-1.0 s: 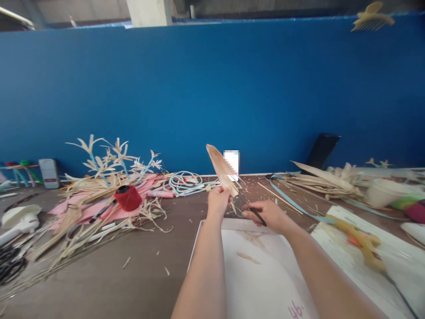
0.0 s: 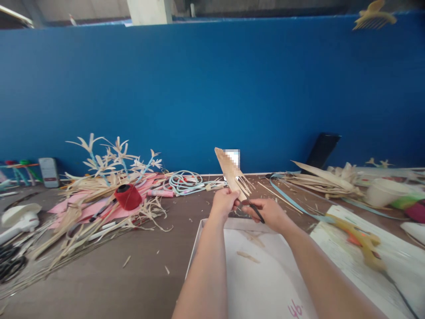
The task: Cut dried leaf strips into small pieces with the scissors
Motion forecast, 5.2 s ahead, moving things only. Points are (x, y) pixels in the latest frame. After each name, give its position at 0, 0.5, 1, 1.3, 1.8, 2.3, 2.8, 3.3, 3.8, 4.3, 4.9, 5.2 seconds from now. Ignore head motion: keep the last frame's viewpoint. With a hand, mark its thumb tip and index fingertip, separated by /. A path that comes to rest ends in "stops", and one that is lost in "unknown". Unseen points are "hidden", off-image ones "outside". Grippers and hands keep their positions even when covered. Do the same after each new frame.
broad dried leaf: (229, 171) (229, 170) (224, 175) (223, 176) (222, 177) (220, 178) (220, 178) (227, 178) (239, 180) (228, 176) (255, 180) (262, 182)
black-handled scissors: (250, 205) (251, 205) (250, 207) (249, 208) (249, 208) (248, 208) (249, 207) (271, 192) (263, 195) (262, 205) (270, 192) (278, 187)
left hand: (239, 191)/(239, 196) (240, 191)/(239, 196) (234, 186)/(232, 189) (230, 185)/(230, 189) (230, 185)/(230, 188) (230, 185)/(230, 187) (231, 185)/(230, 187) (236, 187)/(232, 189) (239, 189)/(236, 194) (231, 187)/(229, 191) (248, 196)/(246, 198) (256, 202)/(253, 204)
right hand: (244, 208)/(241, 208) (244, 207)/(242, 209) (243, 209)/(243, 212) (242, 211)/(243, 215) (242, 213)/(239, 209) (242, 212)/(239, 208) (242, 212)/(239, 207) (257, 191)/(257, 186) (253, 198)/(252, 192) (253, 203)/(248, 202) (258, 193)/(260, 185) (264, 190)/(266, 187)

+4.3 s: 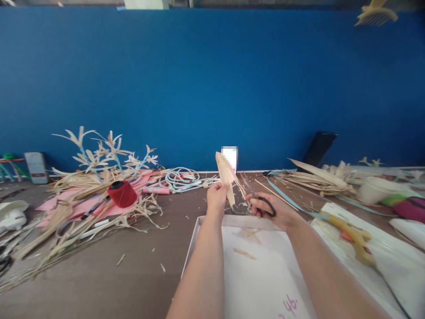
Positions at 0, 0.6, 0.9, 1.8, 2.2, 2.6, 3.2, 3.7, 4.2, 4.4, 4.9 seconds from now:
broad dried leaf: (226, 173) (253, 177) (260, 179) (260, 178) (224, 166) (208, 172) (210, 172) (220, 163) (243, 161) (247, 162) (221, 159)
black-handled scissors: (260, 202) (267, 189) (276, 184) (280, 186) (249, 200) (245, 204) (246, 203) (251, 203) (254, 201) (256, 199) (249, 203)
left hand: (229, 184)/(227, 188) (245, 193)/(244, 196) (254, 199)/(250, 201) (256, 203)/(249, 204) (232, 185)/(229, 190) (227, 182)/(225, 186) (233, 182)/(230, 186) (229, 182)/(229, 187) (237, 185)/(238, 187) (240, 186)/(241, 188) (236, 184)/(234, 184)
right hand: (251, 200)/(246, 200) (256, 190)/(258, 183) (262, 187)/(263, 185) (267, 184)/(267, 182) (243, 201)/(239, 196) (238, 209)/(235, 200) (239, 204)/(235, 202) (242, 204)/(241, 200) (244, 199)/(243, 194) (247, 196)/(244, 193) (241, 205)/(237, 201)

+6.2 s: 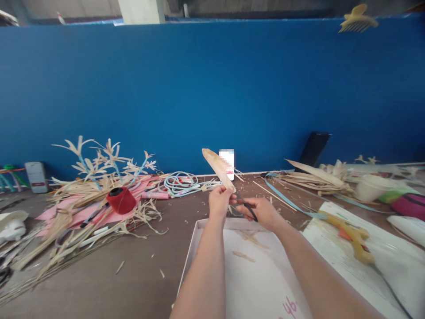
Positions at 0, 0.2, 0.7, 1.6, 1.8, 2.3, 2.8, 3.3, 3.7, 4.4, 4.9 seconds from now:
broad dried leaf: (217, 167) (217, 166) (218, 168) (224, 168) (223, 167) (222, 168) (220, 167) (225, 168) (231, 168) (233, 168) (238, 165)
left hand: (233, 187)/(232, 189) (233, 187)/(232, 189) (234, 187)/(232, 190) (236, 189)/(235, 193) (236, 188)/(234, 192) (234, 189)/(234, 192) (234, 188)/(233, 192) (236, 190)/(235, 193) (240, 192)/(239, 195) (241, 192)/(239, 196) (237, 189)/(235, 195)

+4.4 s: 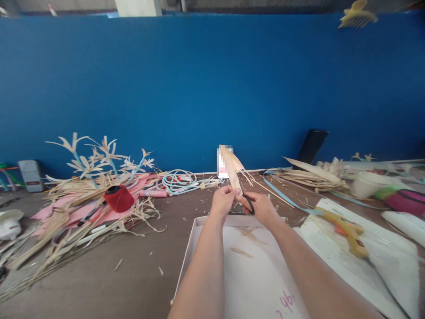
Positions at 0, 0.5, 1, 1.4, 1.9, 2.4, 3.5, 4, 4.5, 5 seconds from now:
broad dried leaf: (231, 166) (236, 163) (239, 162) (241, 163) (242, 170) (240, 178) (225, 167) (215, 160) (215, 161) (222, 163)
black-handled scissors: (248, 199) (248, 200) (249, 200) (250, 200) (250, 205) (251, 206) (250, 202) (241, 205) stops
left hand: (240, 189)/(238, 194) (235, 187)/(233, 192) (230, 185)/(228, 191) (225, 183)/(223, 189) (219, 181)/(215, 186) (216, 179)/(212, 185) (230, 187)/(226, 191) (228, 184)/(226, 185) (228, 183)/(227, 185) (233, 185)/(231, 187)
right hand: (238, 197)/(240, 204) (238, 197)/(236, 195) (238, 198)/(237, 196) (240, 197)/(237, 196) (240, 203)/(236, 202) (239, 205)/(237, 206) (240, 202)/(237, 200) (233, 207)/(229, 198) (232, 204)/(230, 200) (234, 202)/(231, 200)

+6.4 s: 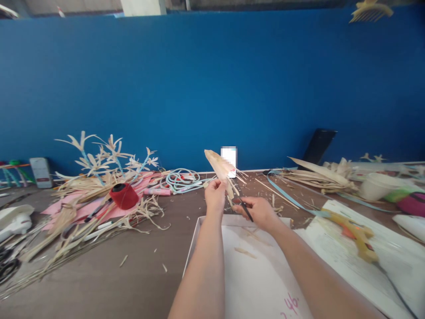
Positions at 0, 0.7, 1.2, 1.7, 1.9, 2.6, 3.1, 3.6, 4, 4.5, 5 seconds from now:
broad dried leaf: (220, 168) (218, 167) (231, 166) (238, 166) (231, 165) (226, 166) (266, 173) (281, 172) (276, 173) stops
black-handled scissors: (244, 207) (245, 207) (258, 193) (259, 191) (261, 190) (259, 196) (269, 193) (284, 185) (281, 186) stops
left hand: (226, 180)/(226, 181) (223, 179)/(223, 182) (234, 182)/(234, 184) (235, 184)/(234, 186) (230, 182)/(229, 184) (229, 182)/(228, 184) (250, 191)/(251, 190) (237, 210)/(239, 209) (241, 219)/(239, 216) (239, 202)/(235, 205) (232, 206)/(227, 206)
right hand: (236, 207)/(233, 203) (237, 209)/(236, 204) (248, 194)/(245, 186) (248, 194)/(248, 187) (249, 195)/(248, 187) (251, 194)/(249, 194) (255, 189)/(258, 183) (272, 182)/(275, 181) (270, 182)/(272, 181) stops

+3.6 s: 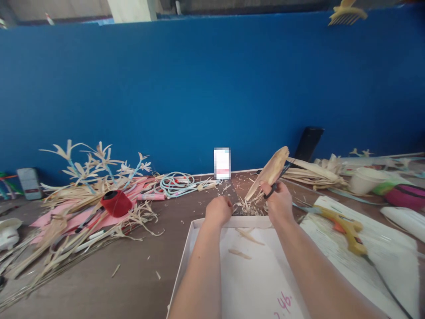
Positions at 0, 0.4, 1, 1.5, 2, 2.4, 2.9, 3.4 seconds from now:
broad dried leaf: (271, 171) (267, 173) (267, 173) (267, 173) (267, 173) (282, 171) (276, 174) (275, 175)
black-handled scissors: (275, 184) (272, 186) (272, 185) (272, 185) (271, 185) (284, 185) (278, 188) (278, 189)
left hand: (231, 211)/(233, 211) (234, 220)/(232, 217) (232, 203)/(229, 207) (226, 207)/(222, 208) (224, 206)/(223, 207) (241, 215)/(238, 216) (250, 200)/(243, 201) (240, 192)/(238, 197)
right hand: (263, 182)/(266, 181) (261, 182)/(263, 181) (261, 182)/(263, 182) (261, 183)/(263, 181) (260, 184)/(262, 181) (273, 179)/(275, 180) (269, 182)/(273, 182) (268, 182)/(271, 182)

